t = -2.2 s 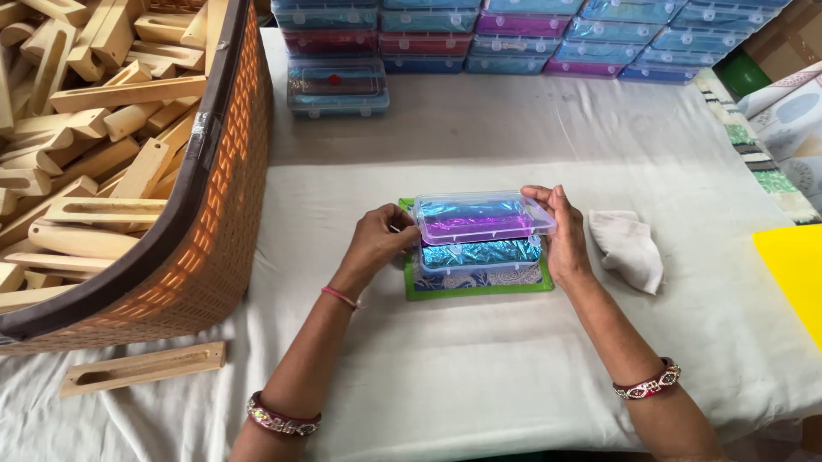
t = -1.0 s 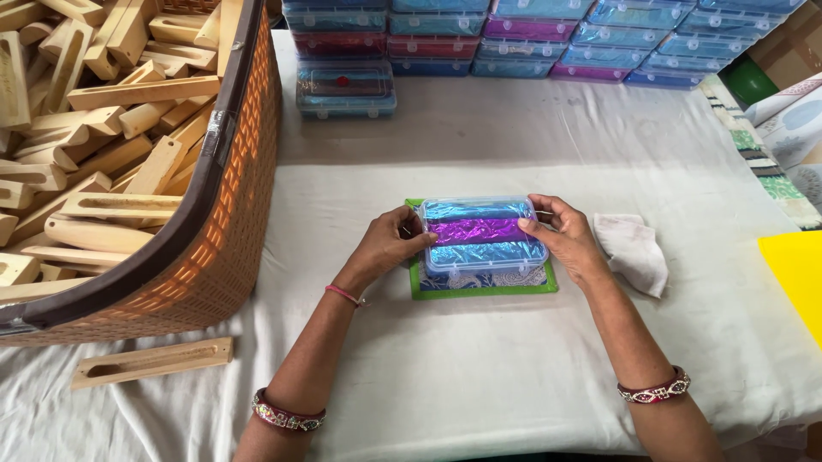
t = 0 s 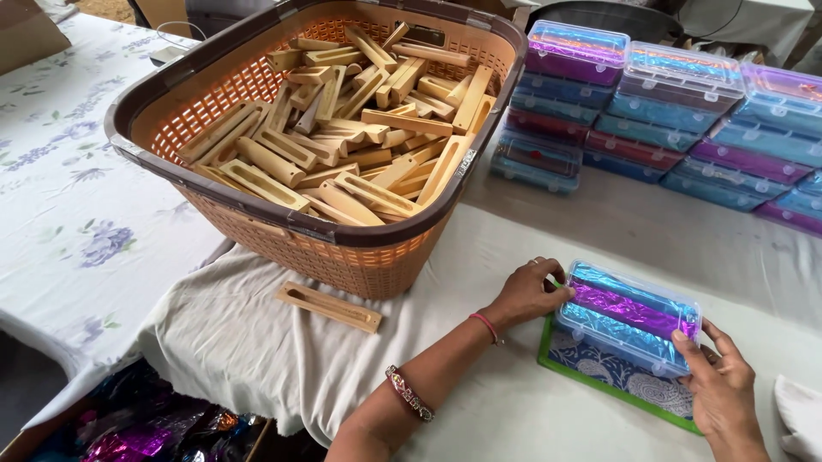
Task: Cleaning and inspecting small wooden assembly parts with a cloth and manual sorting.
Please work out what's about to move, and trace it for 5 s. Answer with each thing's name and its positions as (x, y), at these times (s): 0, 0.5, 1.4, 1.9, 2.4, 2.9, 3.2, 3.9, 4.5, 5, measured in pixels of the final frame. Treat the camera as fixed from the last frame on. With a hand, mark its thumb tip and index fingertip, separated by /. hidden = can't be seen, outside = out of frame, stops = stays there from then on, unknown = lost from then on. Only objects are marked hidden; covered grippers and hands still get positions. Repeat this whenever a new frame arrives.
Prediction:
clear plastic box of blue and purple foil packets: (629, 316) (638, 312) (630, 307) (628, 307) (628, 305) (629, 307) (630, 305) (628, 304) (626, 298) (625, 244)
left hand: (574, 293)/(562, 284) (595, 303)/(570, 270) (590, 296)/(566, 267) (588, 297)/(566, 267) (588, 294)/(566, 267) (588, 296)/(566, 267) (595, 296)/(563, 268) (593, 301)/(569, 267) (590, 288)/(561, 261) (511, 225)/(519, 234)
right hand: (681, 338)/(693, 323) (694, 335)/(706, 319) (676, 337)/(679, 324) (673, 338)/(679, 325) (675, 334)/(675, 327) (672, 338)/(674, 326) (674, 336)/(677, 326) (673, 334)/(676, 325) (670, 333)/(670, 323) (675, 271)/(669, 264)

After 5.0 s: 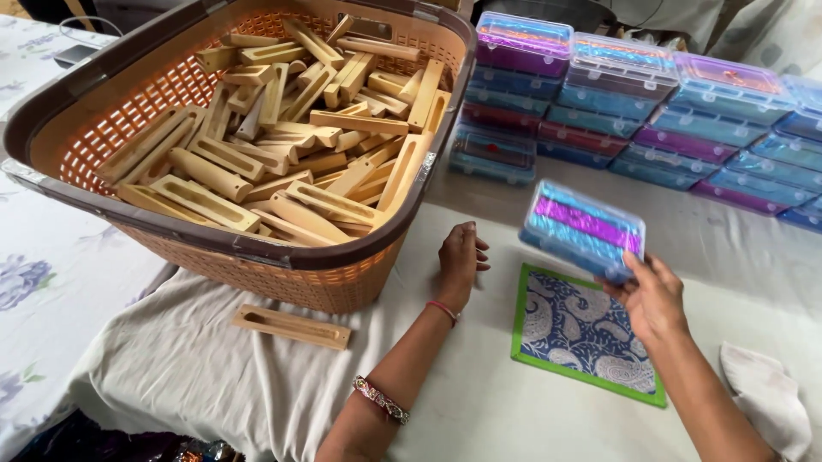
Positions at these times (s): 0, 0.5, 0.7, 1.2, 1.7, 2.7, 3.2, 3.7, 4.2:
clear plastic box of blue and purple foil packets: (582, 232) (501, 144) stops
white wiping cloth: (766, 398) (766, 398) (766, 398) hidden hidden hidden hidden (738, 380) (731, 372)
left hand: (472, 224)/(481, 231) (482, 236)/(483, 234) (486, 237)/(485, 235) (492, 237)/(491, 237) (492, 241)/(491, 238) (494, 239)/(493, 235) (498, 243)/(500, 241) (513, 262)/(506, 251) (543, 352)/(537, 307)
right hand: (630, 256)/(624, 248) (534, 148)/(537, 149) (527, 143)/(538, 148) (528, 145)/(536, 159) (489, 171)/(519, 136) (505, 173)/(532, 140) (710, 302)/(732, 289) (734, 361)/(773, 337) (723, 375)/(720, 342)

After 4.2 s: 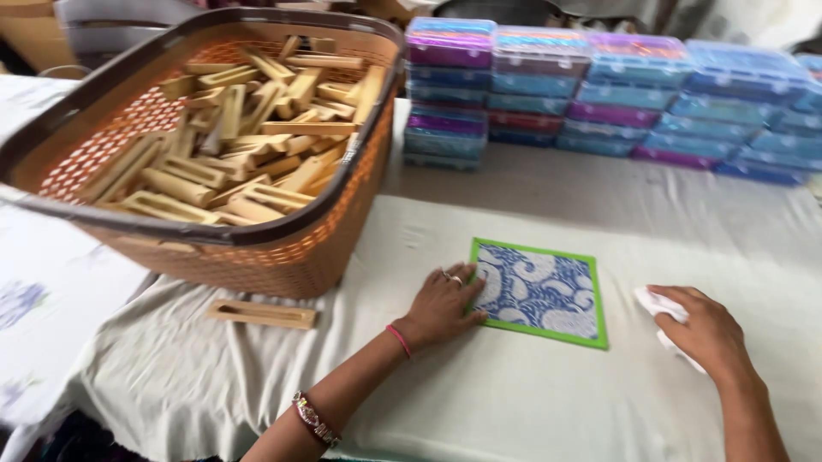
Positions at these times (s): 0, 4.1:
left hand: (485, 316)/(479, 277) (231, 190)/(203, 131)

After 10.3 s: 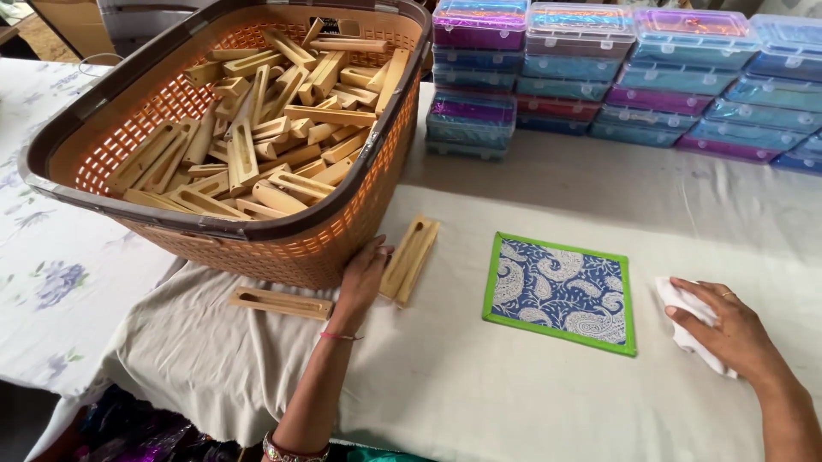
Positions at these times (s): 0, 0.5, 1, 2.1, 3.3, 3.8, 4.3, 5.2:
white wiping cloth: (691, 318) (690, 318) (688, 312) (676, 311) (604, 280) (538, 298) (546, 294) (556, 263)
slotted wooden piece: (417, 264) (420, 258) (419, 254) (554, 277) (558, 282) stops
left hand: (385, 251)/(386, 238) (409, 270)/(391, 241) (422, 285)/(400, 264) (533, 297)/(532, 269) (512, 301)/(512, 284) (514, 301)/(513, 283) (517, 304)/(514, 282) (517, 306)/(510, 250)
right hand: (669, 311)/(675, 283) (669, 310)/(676, 283) (670, 306)/(675, 279) (671, 305)/(667, 278) (598, 289)/(587, 277) (546, 304)/(539, 286) (554, 301)/(549, 283) (553, 285)/(547, 264)

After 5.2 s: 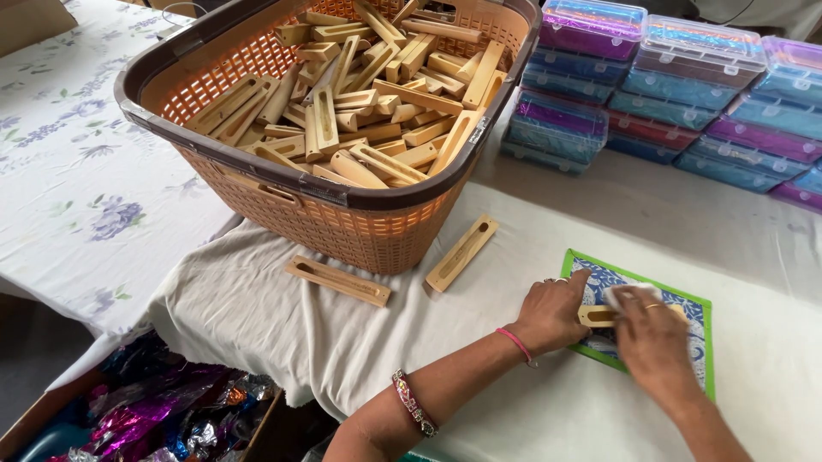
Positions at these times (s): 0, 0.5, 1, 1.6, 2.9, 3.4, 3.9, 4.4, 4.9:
white wiping cloth: (627, 295) (667, 315) (618, 287) (604, 293) (648, 279) (606, 294) (627, 299) (597, 346) (597, 296)
slotted wooden piece: (627, 316) (628, 311) (607, 305) (639, 301) (609, 295) (622, 300) (592, 302) (614, 303) (624, 287)
left hand: (580, 331)/(583, 271) (595, 320)/(580, 291) (596, 320)/(588, 294) (587, 317)/(588, 263) (591, 276)/(594, 295) (578, 275)/(596, 300) (578, 290)/(583, 296) (581, 276)/(588, 308) (568, 278)/(583, 304)
right hand: (620, 317)/(617, 294) (666, 310)/(659, 291) (621, 309)/(611, 283) (603, 322)/(594, 289) (639, 297)/(639, 272) (607, 332)/(601, 310) (623, 320)/(619, 301) (590, 334)/(590, 310) (596, 320)/(591, 290)

